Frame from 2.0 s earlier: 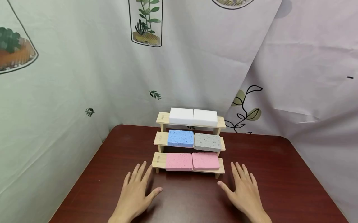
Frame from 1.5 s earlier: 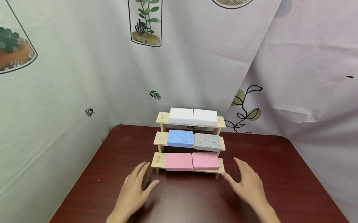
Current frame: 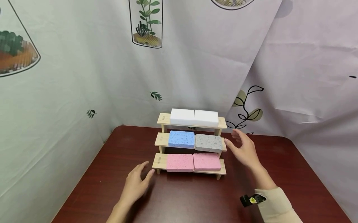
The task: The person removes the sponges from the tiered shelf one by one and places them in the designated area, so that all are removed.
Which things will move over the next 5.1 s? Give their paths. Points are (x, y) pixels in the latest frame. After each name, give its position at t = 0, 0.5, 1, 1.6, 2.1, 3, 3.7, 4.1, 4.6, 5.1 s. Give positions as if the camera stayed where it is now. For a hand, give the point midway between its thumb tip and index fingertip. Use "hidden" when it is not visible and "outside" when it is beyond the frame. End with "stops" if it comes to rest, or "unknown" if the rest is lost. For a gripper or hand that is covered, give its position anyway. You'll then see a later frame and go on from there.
white sponge: (206, 118) (206, 118) (206, 118) (206, 118) (206, 117) (212, 116) (220, 121) (226, 122) (233, 126) (240, 128)
left hand: (148, 168) (149, 166) (150, 166) (152, 164) stops
right hand: (228, 136) (226, 129) (222, 123) (216, 118) (212, 116) (216, 116) (224, 121) (230, 123) (237, 126) (245, 130)

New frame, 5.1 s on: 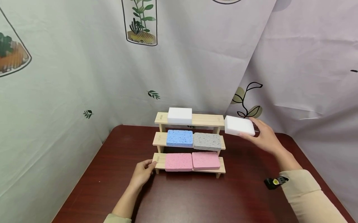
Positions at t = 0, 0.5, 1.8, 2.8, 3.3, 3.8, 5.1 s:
white sponge: (239, 126) (242, 130) (236, 149) (231, 150) stops
right hand: (244, 128) (248, 132) (238, 151) (239, 135) (233, 127) (226, 121) (201, 116)

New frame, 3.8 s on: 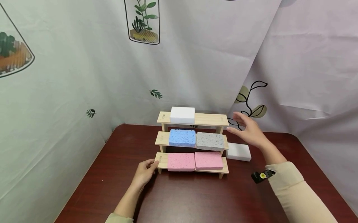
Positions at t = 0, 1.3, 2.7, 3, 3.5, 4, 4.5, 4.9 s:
white sponge: (182, 115) (182, 115) (182, 115) (183, 115) (183, 115) (187, 114) (193, 115) (198, 116)
right hand: (229, 121) (204, 115) (190, 113) (187, 113) (186, 115) (189, 116) (195, 117) (200, 119)

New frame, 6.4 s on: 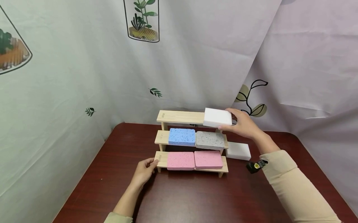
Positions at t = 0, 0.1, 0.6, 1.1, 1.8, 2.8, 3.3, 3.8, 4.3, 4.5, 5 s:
white sponge: (218, 118) (219, 117) (226, 119) (232, 121) (240, 124) (249, 134) (253, 139) (258, 143) (263, 147) (265, 148) (266, 151)
right hand: (220, 120) (222, 120) (229, 122) (236, 123) (243, 126) (253, 137) (257, 141) (261, 146) (267, 151) (270, 152) (270, 154)

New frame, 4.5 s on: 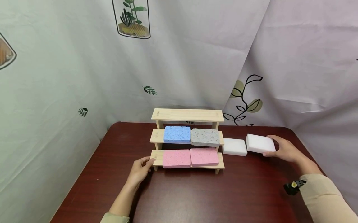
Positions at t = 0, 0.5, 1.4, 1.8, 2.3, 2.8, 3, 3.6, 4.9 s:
right hand: (265, 147) (266, 150) (268, 146) (268, 138) (261, 132) (253, 130) (250, 130) (239, 130) (224, 132)

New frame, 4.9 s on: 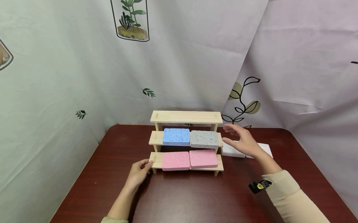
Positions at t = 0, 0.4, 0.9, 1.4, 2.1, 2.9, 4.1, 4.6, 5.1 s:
gray speckled sponge: (204, 139) (204, 139) (204, 139) (204, 139) (208, 139) (217, 140) (232, 146) (240, 147) (243, 154)
right hand: (222, 133) (218, 135) (213, 137) (209, 140) (210, 140) (221, 143) (237, 148) (245, 150) (247, 157)

